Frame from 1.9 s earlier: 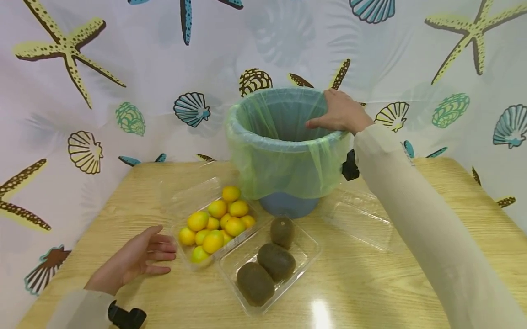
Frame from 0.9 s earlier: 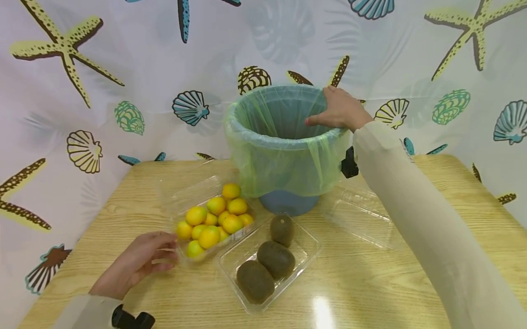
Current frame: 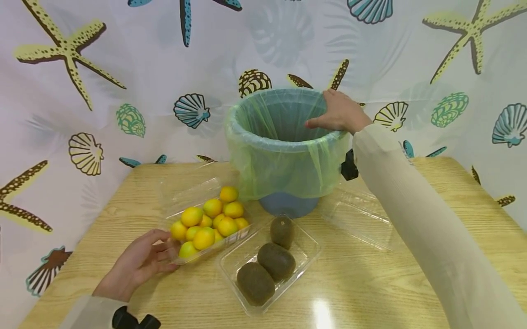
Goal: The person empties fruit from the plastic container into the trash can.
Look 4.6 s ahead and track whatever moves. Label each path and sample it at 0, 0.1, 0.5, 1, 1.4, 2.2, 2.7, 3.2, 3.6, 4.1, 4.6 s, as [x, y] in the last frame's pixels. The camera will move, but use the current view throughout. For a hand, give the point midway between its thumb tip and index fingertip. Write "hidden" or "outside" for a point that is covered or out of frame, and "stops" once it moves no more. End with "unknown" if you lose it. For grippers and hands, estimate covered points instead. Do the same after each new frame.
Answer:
clear plastic tray: [209, 228] [209, 228] [209, 229] [212, 228] [211, 227] [200, 211] [188, 202] [177, 190] [169, 183] [160, 166] [160, 148]
pile of yellow kumquats: [208, 224] [208, 224] [209, 226] [212, 224] [211, 224] [200, 207] [189, 200] [177, 189] [170, 181] [161, 164] [162, 147]
left hand: [168, 227] [167, 227] [168, 229] [174, 228] [173, 229] [157, 216] [146, 208] [137, 201] [129, 193] [118, 178] [117, 164]

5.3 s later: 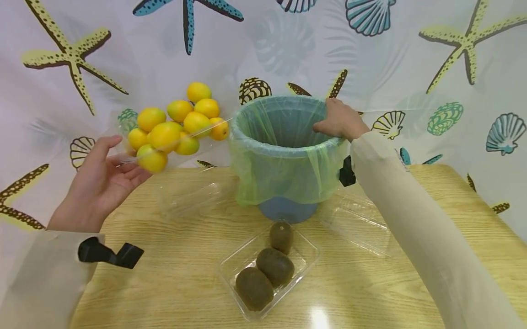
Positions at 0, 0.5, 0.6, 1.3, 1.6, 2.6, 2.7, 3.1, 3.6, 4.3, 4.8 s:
clear plastic tray: [174, 129] [197, 113] [202, 113] [239, 100] [252, 98] [265, 104] [266, 104] [268, 107] [271, 110] [270, 109] [266, 100]
pile of yellow kumquats: [175, 126] [200, 109] [205, 109] [240, 97] [252, 95] [265, 103] [267, 105] [276, 117] [283, 124] [298, 140] [298, 140]
left hand: [131, 143] [154, 126] [159, 123] [197, 105] [212, 102] [226, 99] [228, 98] [234, 101] [242, 107] [241, 107] [230, 100]

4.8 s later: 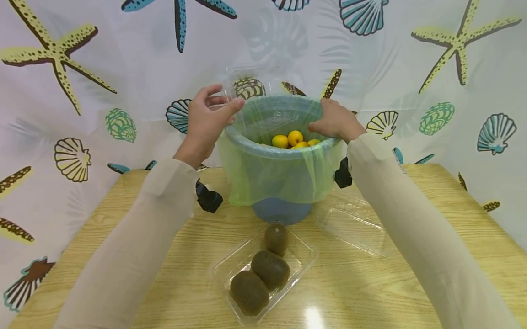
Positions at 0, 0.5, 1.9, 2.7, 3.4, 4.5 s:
clear plastic tray: [260, 100] [246, 96] [182, 116] [159, 156] [161, 195] [178, 219]
left hand: [223, 99] [210, 99] [137, 119] [117, 156] [118, 194] [140, 221]

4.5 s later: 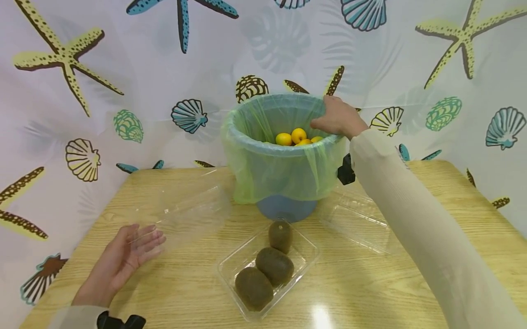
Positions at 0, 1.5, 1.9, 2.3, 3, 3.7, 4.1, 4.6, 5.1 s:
clear plastic tray: [183, 217] [201, 228] stops
clear plastic tray: [268, 269] [268, 269] [268, 269] [268, 269] [268, 269] [268, 269] [262, 269] [257, 265] [255, 263]
three brown kiwis: [271, 265] [271, 265] [271, 265] [271, 265] [271, 265] [271, 267] [265, 267] [261, 263] [259, 261]
left hand: [147, 219] [162, 225] [158, 237] [168, 250] [204, 264] [217, 268] [212, 258] [208, 253] [204, 246]

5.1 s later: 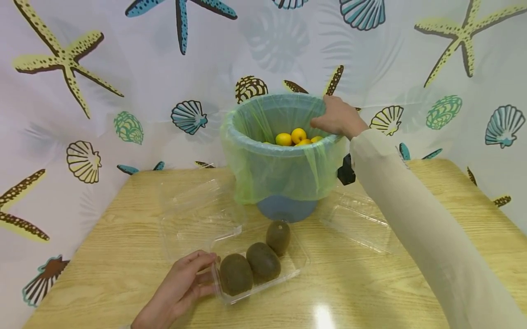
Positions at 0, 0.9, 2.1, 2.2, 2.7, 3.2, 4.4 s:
clear plastic tray: [257, 262] [257, 259] [238, 241] [233, 240] [208, 232] [181, 215] [160, 144]
three brown kiwis: [260, 260] [260, 257] [244, 239] [239, 237] [214, 231] [188, 213] [170, 144]
left hand: [206, 247] [214, 247] [196, 243] [191, 241] [166, 240] [141, 226] [122, 157]

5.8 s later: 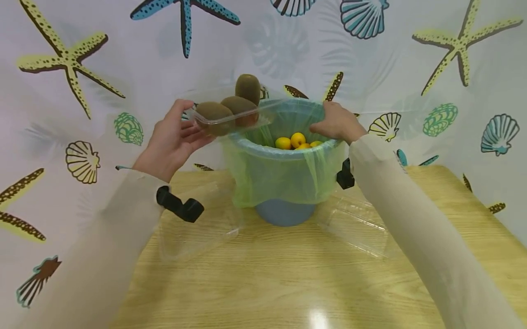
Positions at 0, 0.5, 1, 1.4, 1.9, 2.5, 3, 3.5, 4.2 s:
clear plastic tray: [228, 109] [249, 108] [263, 111] [263, 111] [267, 114] [255, 108] [240, 98] [228, 104] [201, 126]
three brown kiwis: [235, 108] [250, 105] [265, 112] [269, 120] [291, 134] stops
left hand: [188, 113] [207, 105] [232, 109] [241, 112] [245, 110] [235, 99] [209, 96] [194, 106] [157, 130]

